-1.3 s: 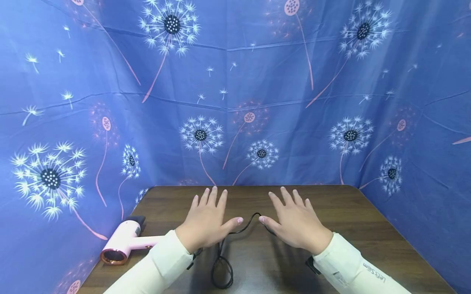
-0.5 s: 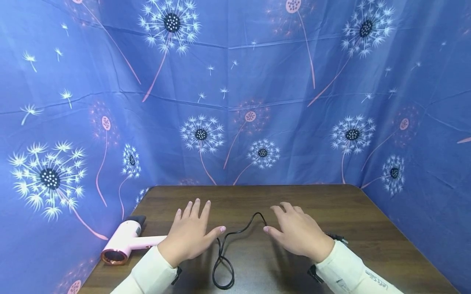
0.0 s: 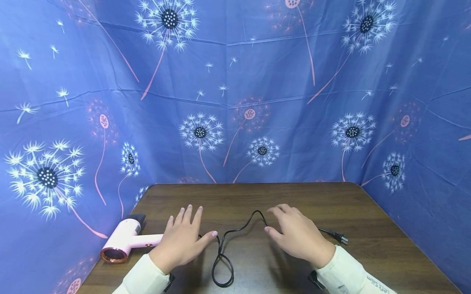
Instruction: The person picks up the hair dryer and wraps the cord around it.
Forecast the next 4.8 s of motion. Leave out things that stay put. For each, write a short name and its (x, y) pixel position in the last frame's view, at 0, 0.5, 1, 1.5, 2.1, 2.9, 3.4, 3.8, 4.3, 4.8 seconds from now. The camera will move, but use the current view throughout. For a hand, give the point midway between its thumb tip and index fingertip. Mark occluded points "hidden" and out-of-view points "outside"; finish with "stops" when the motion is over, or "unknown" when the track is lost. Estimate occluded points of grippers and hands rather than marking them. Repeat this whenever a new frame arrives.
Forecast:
right hand: (271, 222) (272, 222) (272, 227) (271, 235) (273, 243) (273, 245) (270, 248) (270, 250) (270, 252) (269, 256)

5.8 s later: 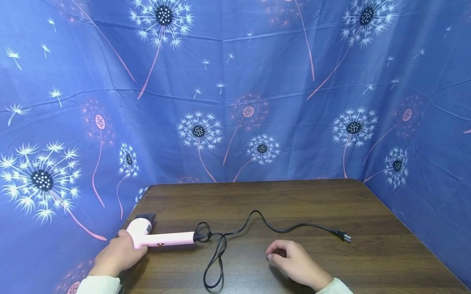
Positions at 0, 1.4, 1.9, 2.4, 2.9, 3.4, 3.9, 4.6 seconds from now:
pink hair dryer with black cord: (146, 240) (180, 232) (192, 225) (195, 217) (205, 218) (214, 211) (208, 185) (205, 182)
left hand: (135, 246) (171, 241) (184, 232) (188, 224) (194, 222) (200, 211) (193, 186) (189, 181)
right hand: (272, 259) (275, 260) (274, 259) (274, 260) (281, 238) (286, 204) stops

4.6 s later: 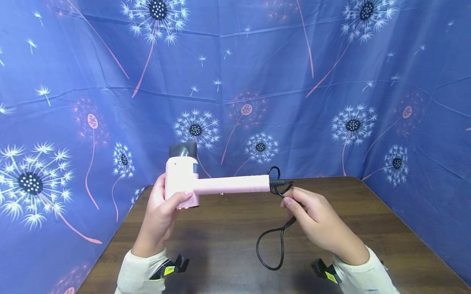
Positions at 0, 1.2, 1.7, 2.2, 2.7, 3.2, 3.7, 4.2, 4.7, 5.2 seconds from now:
pink hair dryer with black cord: (202, 186) (194, 185) (195, 187) (197, 189) (201, 193) (204, 199) (204, 200) (204, 201) (206, 202) (208, 206)
left hand: (186, 182) (179, 182) (180, 181) (183, 181) (187, 184) (192, 187) (192, 188) (192, 189) (193, 190) (195, 194)
right hand: (289, 206) (285, 229) (287, 229) (293, 225) (297, 221) (302, 216) (302, 213) (302, 211) (297, 206) (294, 204)

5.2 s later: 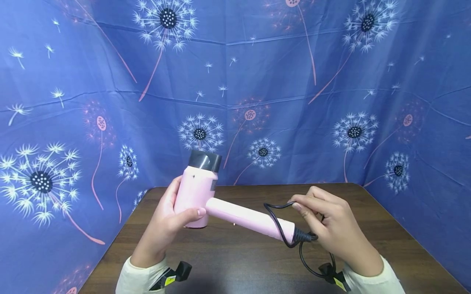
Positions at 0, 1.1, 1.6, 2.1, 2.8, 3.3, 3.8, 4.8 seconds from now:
pink hair dryer with black cord: (214, 207) (217, 208) (212, 201) (206, 194) (200, 189) (199, 188) (198, 187) (195, 186)
left hand: (202, 195) (204, 195) (197, 190) (191, 186) (186, 183) (184, 182) (183, 181) (181, 180)
right hand: (298, 207) (289, 209) (283, 212) (276, 219) (273, 222) (272, 224) (273, 227) (275, 235)

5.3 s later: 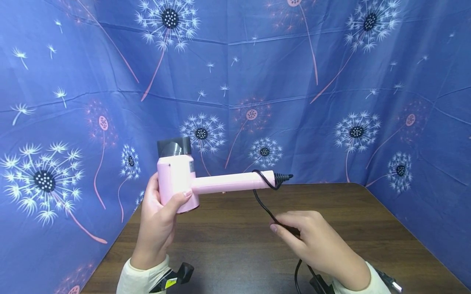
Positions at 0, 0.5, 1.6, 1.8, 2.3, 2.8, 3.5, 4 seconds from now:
pink hair dryer with black cord: (197, 185) (197, 185) (200, 186) (201, 186) (202, 186) (204, 189) (210, 196) (212, 199)
left hand: (182, 180) (183, 180) (185, 180) (187, 180) (188, 180) (191, 182) (196, 186) (199, 188)
right hand: (279, 233) (279, 233) (284, 226) (286, 222) (291, 216) (291, 217) (298, 214) (300, 213)

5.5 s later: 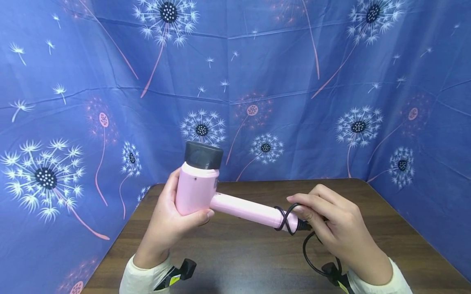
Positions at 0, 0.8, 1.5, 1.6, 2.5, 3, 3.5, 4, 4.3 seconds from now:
right hand: (299, 207) (296, 208) (295, 210) (295, 211) (297, 209) (296, 208) (292, 207) stops

